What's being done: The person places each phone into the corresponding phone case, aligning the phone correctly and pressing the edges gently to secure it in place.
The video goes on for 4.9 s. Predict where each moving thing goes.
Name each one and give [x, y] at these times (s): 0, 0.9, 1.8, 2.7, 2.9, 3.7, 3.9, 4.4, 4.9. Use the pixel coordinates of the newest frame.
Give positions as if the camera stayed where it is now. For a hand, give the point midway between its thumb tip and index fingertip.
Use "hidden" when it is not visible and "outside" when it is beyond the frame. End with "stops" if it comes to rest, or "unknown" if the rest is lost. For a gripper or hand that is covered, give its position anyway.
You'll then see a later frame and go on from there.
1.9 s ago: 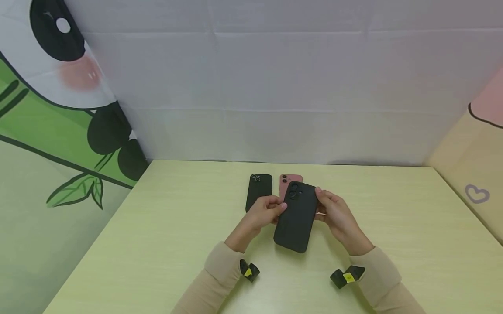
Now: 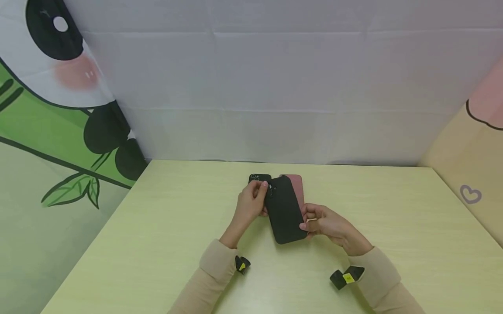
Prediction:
black phone in black case: [284, 210] [281, 220] [280, 223] [276, 236] [277, 237] [291, 216] [293, 216] [299, 218] [311, 225]
left hand: [261, 185] [255, 193] [255, 197] [255, 203] [256, 203] [273, 232] [275, 231] [281, 234] [292, 240]
right hand: [293, 223] [288, 232] [288, 238] [279, 240] [279, 240] [293, 224] [295, 223] [302, 210] [315, 198]

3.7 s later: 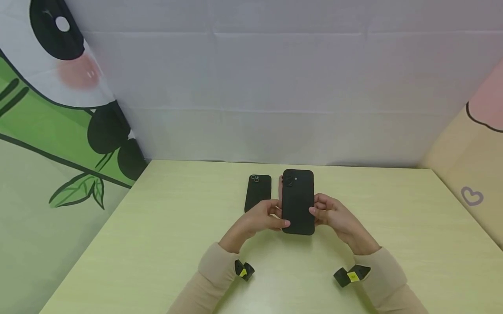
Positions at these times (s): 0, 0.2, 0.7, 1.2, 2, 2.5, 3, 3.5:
black phone in black case: [298, 201] [300, 201] [305, 203] [316, 210] [326, 204] [327, 206] [327, 208] hidden
left hand: [282, 217] [284, 217] [289, 219] [299, 224] [307, 220] stops
right hand: [300, 209] [302, 207] [307, 196] [318, 184] [327, 179] [328, 182] [327, 187] unknown

